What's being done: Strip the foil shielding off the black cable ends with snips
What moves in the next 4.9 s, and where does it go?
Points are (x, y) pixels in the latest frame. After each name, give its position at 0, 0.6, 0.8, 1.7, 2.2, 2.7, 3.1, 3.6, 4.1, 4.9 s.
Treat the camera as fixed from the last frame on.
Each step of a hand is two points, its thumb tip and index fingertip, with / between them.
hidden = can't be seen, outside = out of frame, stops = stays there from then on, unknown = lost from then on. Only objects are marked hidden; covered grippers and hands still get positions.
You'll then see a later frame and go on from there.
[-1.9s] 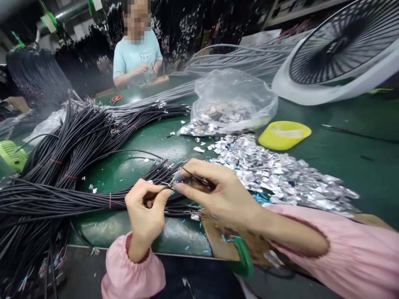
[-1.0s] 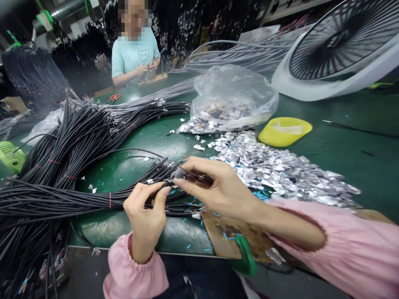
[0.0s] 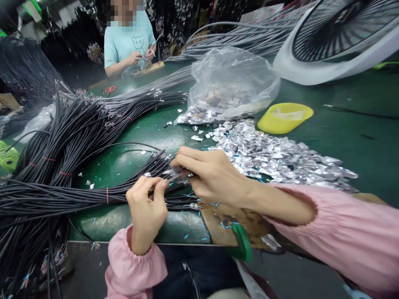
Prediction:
dark metal snips: (182, 175) (198, 166) (197, 166) (192, 168) (210, 150) (225, 141) (213, 148) (203, 161) (194, 170) (193, 171)
left hand: (161, 180)/(166, 186) (159, 180)/(162, 186) (160, 181)/(162, 186) (159, 181)/(161, 185) (162, 181)/(164, 181) (160, 174)/(160, 172) (169, 176)/(172, 178) (165, 169)/(166, 163) (161, 169)/(165, 171) (167, 171)/(163, 172)
right hand: (191, 173)/(176, 178) (172, 167)/(177, 175) (173, 166)/(177, 174) (170, 174)/(181, 185) (190, 145)/(196, 160) (204, 133)/(221, 157) (195, 145)/(213, 161) (187, 158)/(182, 163) (174, 168)/(167, 162) (175, 168)/(167, 164)

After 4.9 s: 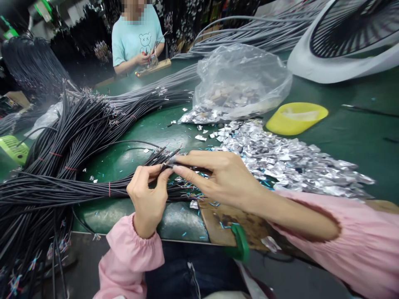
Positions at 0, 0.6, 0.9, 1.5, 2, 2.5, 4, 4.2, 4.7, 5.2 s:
dark metal snips: (193, 169) (194, 172) (196, 171) (195, 172) (195, 179) (203, 160) (187, 160) (188, 177) (196, 169) (192, 153)
black cable: (159, 170) (158, 172) (164, 179) (164, 178) (163, 174) (166, 175) (164, 184) (155, 174) (163, 178) (160, 182)
left hand: (167, 169)/(163, 170) (165, 169)/(170, 172) (171, 174)/(170, 190) (180, 175)/(173, 193) (175, 171)/(167, 179) (171, 174)/(173, 179) (177, 179)/(172, 186) (166, 166)/(163, 170) (171, 176)/(170, 181) (172, 181)/(166, 188)
right hand: (175, 165)/(168, 162) (175, 166)/(170, 165) (178, 168)/(169, 170) (178, 168)/(175, 175) (180, 171)/(178, 178) (180, 162)/(188, 177) (179, 186)/(196, 184) (176, 179)/(183, 188) (178, 167)/(179, 177) (172, 173)/(187, 177)

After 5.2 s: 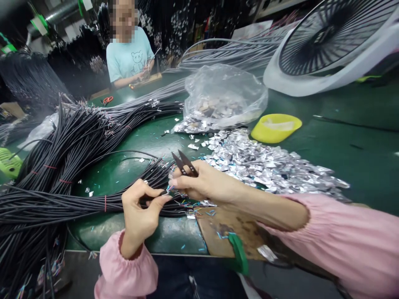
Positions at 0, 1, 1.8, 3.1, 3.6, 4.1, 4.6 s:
dark metal snips: (186, 165) (189, 186) (187, 186) (181, 168) (186, 169) (185, 176) (187, 166)
black cable: (157, 194) (152, 194) (149, 189) (156, 190) stops
left hand: (168, 192)/(163, 200) (150, 187)/(156, 197) (151, 187)/(153, 188) (162, 186)/(164, 191) (162, 186)/(167, 191) (159, 185)/(165, 194) (162, 186)/(166, 195)
right hand: (168, 185)/(183, 189) (169, 184)/(159, 190) (169, 181)/(157, 184) (158, 179)/(173, 181) (168, 182)/(176, 183) (172, 178)/(175, 183) (167, 173)/(175, 178)

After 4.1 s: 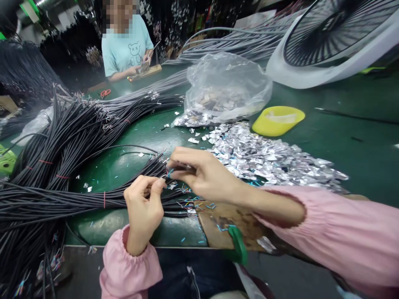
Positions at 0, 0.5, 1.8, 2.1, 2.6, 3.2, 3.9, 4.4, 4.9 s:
dark metal snips: (186, 169) (188, 159) (197, 171) (199, 182) (189, 181) (191, 181) (189, 179) (189, 180) (192, 181)
black cable: (157, 182) (158, 183) (156, 184) (157, 187) (149, 187) (149, 187) (151, 183) (148, 183) (149, 186)
left hand: (159, 179)/(164, 188) (161, 180)/(165, 190) (164, 180)/(168, 184) (166, 182)/(166, 188) (154, 183)/(154, 192) (155, 183)/(154, 192) (151, 180)/(161, 192) (159, 181)/(155, 192) (155, 182)/(152, 191)
right hand: (172, 173)/(175, 177) (167, 167)/(175, 172) (174, 168)/(173, 171) (180, 172)/(176, 179) (171, 177)/(159, 183) (170, 177)/(159, 183) (170, 174)/(160, 176) (169, 175)/(161, 182) (170, 176)/(160, 182)

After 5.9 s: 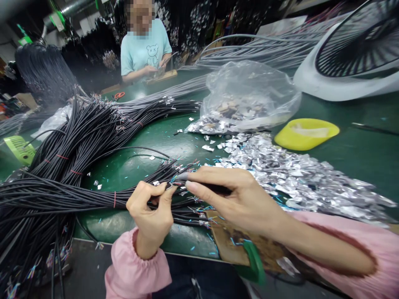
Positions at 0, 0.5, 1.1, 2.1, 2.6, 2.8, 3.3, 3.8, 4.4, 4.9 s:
dark metal snips: (211, 189) (210, 179) (206, 178) (207, 177) (215, 180) (213, 185) (199, 173) (222, 153) (193, 180) (208, 174)
black cable: (163, 190) (165, 189) (168, 190) (177, 194) (172, 190) (173, 191) (171, 188) (170, 189) (169, 189) (162, 186)
left hand: (170, 186)/(169, 193) (171, 184)/(174, 194) (175, 186)/(175, 196) (185, 192)/(184, 198) (179, 188)/(177, 196) (179, 188)/(179, 196) (173, 185)/(175, 186) (172, 186)/(178, 198) (173, 183)/(177, 197) (171, 185)/(174, 194)
right hand: (186, 181)/(175, 186) (187, 177)/(184, 180) (189, 179)/(193, 190) (185, 177)/(196, 186) (191, 180)/(193, 184) (187, 185)/(194, 190) (185, 180)/(194, 183) (207, 156)/(204, 162) (200, 179)/(186, 182) (189, 168)/(190, 175)

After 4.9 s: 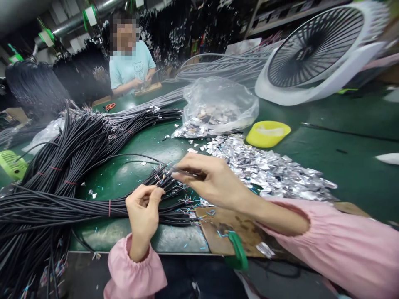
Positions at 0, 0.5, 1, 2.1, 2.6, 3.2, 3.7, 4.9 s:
dark metal snips: (190, 174) (193, 180) (185, 174) (186, 174) (181, 202) (184, 171) (190, 172) (203, 160)
left hand: (161, 186)/(164, 195) (165, 187)/(166, 194) (156, 185)/(161, 201) (162, 186)/(167, 196) (160, 185)/(163, 193) (162, 188)/(161, 196) (164, 189)/(162, 197) (147, 192)/(146, 181)
right hand: (174, 170)/(176, 176) (177, 177)/(173, 182) (171, 179)/(175, 189) (172, 179)/(181, 187) (178, 186)/(167, 194) (169, 182)/(168, 188) (171, 183)/(172, 190) (188, 158)/(208, 175)

